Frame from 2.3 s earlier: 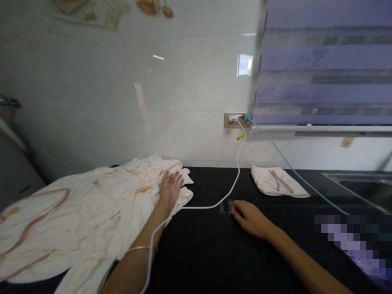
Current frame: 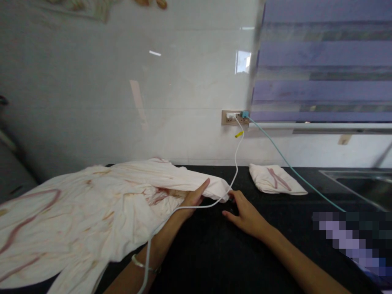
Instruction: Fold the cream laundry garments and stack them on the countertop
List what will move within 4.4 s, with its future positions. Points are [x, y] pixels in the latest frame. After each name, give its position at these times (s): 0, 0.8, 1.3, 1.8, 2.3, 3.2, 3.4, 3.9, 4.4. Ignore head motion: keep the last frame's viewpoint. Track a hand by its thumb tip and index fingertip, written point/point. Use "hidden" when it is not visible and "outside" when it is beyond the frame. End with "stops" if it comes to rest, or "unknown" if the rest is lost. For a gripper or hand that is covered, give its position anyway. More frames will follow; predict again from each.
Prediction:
cream pants with pink cuffs: [184, 178] [195, 184] [201, 185] [203, 196] [215, 188] [212, 193] [209, 202] [230, 199] [237, 202]
left hand: [208, 182]/[208, 178] [209, 181]/[217, 190] unknown
right hand: [226, 213]/[226, 195] [244, 197]/[242, 186] [236, 196]/[241, 191] [232, 202]/[227, 187] [243, 189]/[244, 181] [242, 194]/[243, 180] [224, 226]/[221, 197] [260, 191]/[256, 189] [258, 190]/[253, 185]

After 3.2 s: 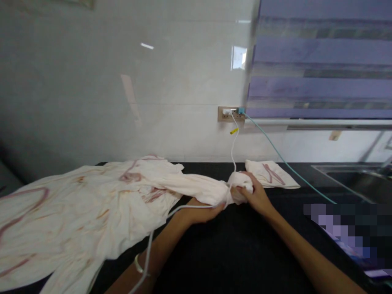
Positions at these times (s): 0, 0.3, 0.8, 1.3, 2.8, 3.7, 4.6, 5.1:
cream pants with pink cuffs: [208, 189] [206, 197] [227, 194] [233, 197] [232, 203] [232, 208] [242, 196] [231, 195]
right hand: [238, 189]/[239, 175] [220, 220]/[217, 192] [255, 186]/[251, 183] [254, 184]/[248, 180] [248, 197]/[248, 198] [241, 182]/[243, 192] [277, 161]/[272, 169] [258, 170]/[258, 173]

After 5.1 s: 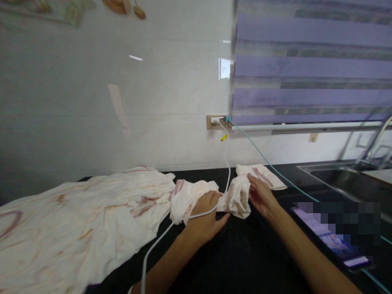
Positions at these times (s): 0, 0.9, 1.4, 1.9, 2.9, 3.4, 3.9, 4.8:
cream pants with pink cuffs: [222, 201] [208, 198] [207, 198] [224, 207] [224, 207] [228, 212] [230, 215] [226, 219]
left hand: [225, 214]/[222, 196] [218, 200]/[219, 202] [222, 204]/[224, 208] [231, 222]/[217, 227] [236, 239]/[244, 216] [251, 269]/[245, 245] [253, 272]/[249, 261] [267, 290]/[261, 262]
right hand: [246, 174]/[247, 177] [221, 206]/[220, 194] [221, 212]/[217, 205] [237, 182]/[234, 189] [254, 168]/[243, 168] [250, 176]/[248, 178] [247, 178]/[244, 178] [241, 195]/[241, 195]

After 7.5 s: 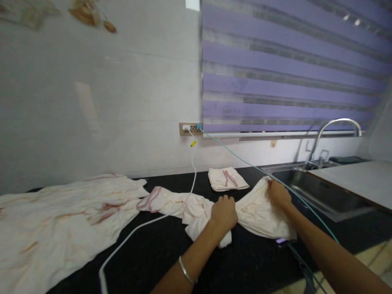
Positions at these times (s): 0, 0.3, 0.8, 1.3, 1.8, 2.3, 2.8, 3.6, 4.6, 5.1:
cream pants with pink cuffs: [236, 214] [238, 213] [231, 214] [232, 224] [227, 220] [227, 235] [238, 237] [228, 239] [223, 226] [232, 223]
left hand: [232, 210]/[233, 205] [233, 200]/[232, 202] [220, 215]/[221, 209] [235, 220]/[226, 222] [213, 213]/[215, 211] [220, 194]/[220, 213] [233, 277]/[232, 243] [200, 267]/[205, 232] [179, 209]/[180, 220] unknown

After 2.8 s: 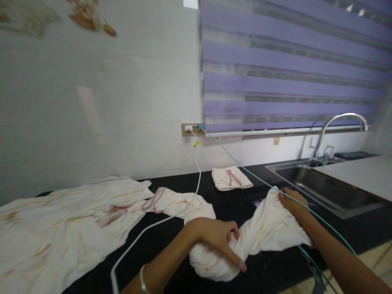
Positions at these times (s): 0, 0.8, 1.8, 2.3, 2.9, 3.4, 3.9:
cream pants with pink cuffs: [245, 235] [235, 237] [230, 224] [237, 222] [233, 222] [233, 223] [234, 218]
left hand: [242, 275]/[240, 242] [209, 266]/[213, 231] [186, 209]/[187, 220] unknown

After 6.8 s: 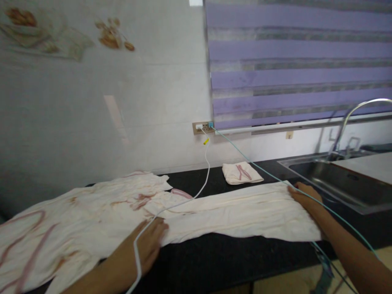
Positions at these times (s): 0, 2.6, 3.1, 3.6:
cream pants with pink cuffs: [233, 215] [234, 223] [231, 224] [224, 223]
left hand: [155, 243]/[167, 229] [261, 208]/[261, 211] [215, 200]/[213, 197] [199, 189]/[201, 192]

